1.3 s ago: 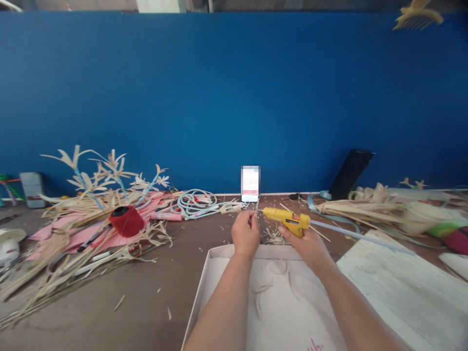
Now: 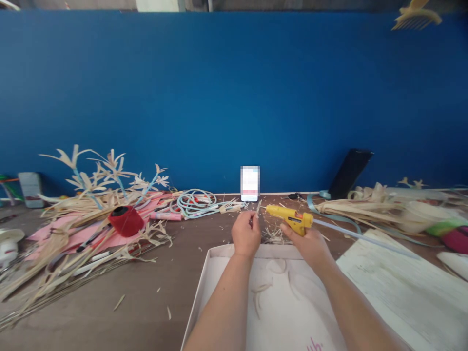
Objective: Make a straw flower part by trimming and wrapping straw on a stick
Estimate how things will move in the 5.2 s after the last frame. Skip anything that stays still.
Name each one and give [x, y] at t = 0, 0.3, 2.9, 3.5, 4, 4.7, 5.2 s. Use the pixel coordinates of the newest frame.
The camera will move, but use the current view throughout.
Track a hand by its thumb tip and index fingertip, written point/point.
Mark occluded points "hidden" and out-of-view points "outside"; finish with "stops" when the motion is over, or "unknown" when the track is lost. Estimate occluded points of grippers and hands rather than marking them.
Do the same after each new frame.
yellow hot glue gun: [292, 216] [295, 216] hidden hidden [403, 262] stops
thin stick wrapped with straw: [257, 209] [259, 209] [262, 212] [261, 212] [264, 210] [267, 213] [267, 215]
left hand: [255, 216]/[258, 215] [256, 216]/[259, 216] [260, 219]/[262, 219] [259, 219]/[262, 219] [259, 218]/[263, 217] [262, 221]/[266, 220] [263, 221]/[267, 220]

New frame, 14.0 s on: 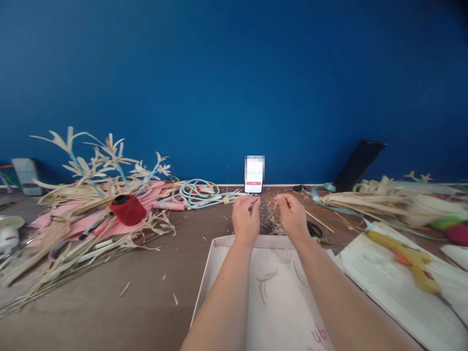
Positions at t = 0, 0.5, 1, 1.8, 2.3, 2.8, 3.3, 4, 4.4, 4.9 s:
left hand: [256, 202]/[259, 198] [273, 211]/[274, 214] [273, 212]/[272, 213] [273, 213]/[271, 215] [270, 212]/[269, 214] [269, 209]/[268, 212] [270, 211]/[268, 215] stops
right hand: [279, 196]/[275, 200] [275, 196]/[272, 201] [273, 197]/[270, 202] [273, 198]/[270, 203] [280, 194]/[271, 192] [270, 202]/[264, 203] [267, 204]/[263, 206] [269, 203]/[266, 206] [270, 201]/[268, 205] [274, 198]/[272, 203]

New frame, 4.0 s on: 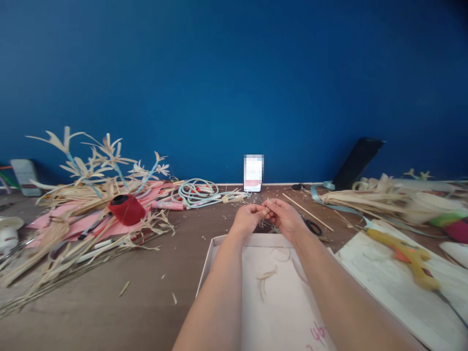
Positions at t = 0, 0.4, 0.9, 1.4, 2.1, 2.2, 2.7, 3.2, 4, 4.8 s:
right hand: [267, 202]/[265, 205] [269, 200]/[267, 204] [272, 197]/[270, 202] [272, 196]/[269, 202] [267, 201]/[263, 203] [267, 200]/[263, 204] [267, 200]/[264, 203] [266, 200]/[266, 203] [274, 195]/[266, 194] [280, 191]/[267, 192]

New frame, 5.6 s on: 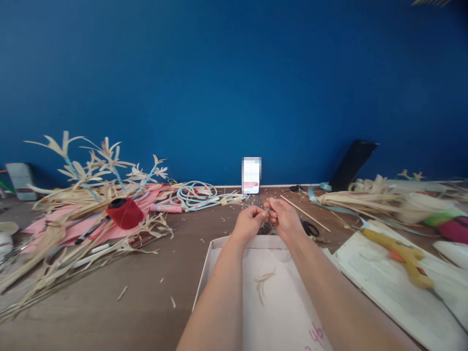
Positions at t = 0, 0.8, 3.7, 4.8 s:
thin stick wrapped with straw: [267, 210] [264, 206] [254, 201] [254, 200]
left hand: [268, 212]/[266, 218] [266, 210]/[265, 216] [254, 204]/[255, 203] [254, 204]/[255, 204]
right hand: [270, 197]/[269, 202] [266, 199]/[264, 204] [345, 309]/[339, 316] [279, 199]/[278, 203]

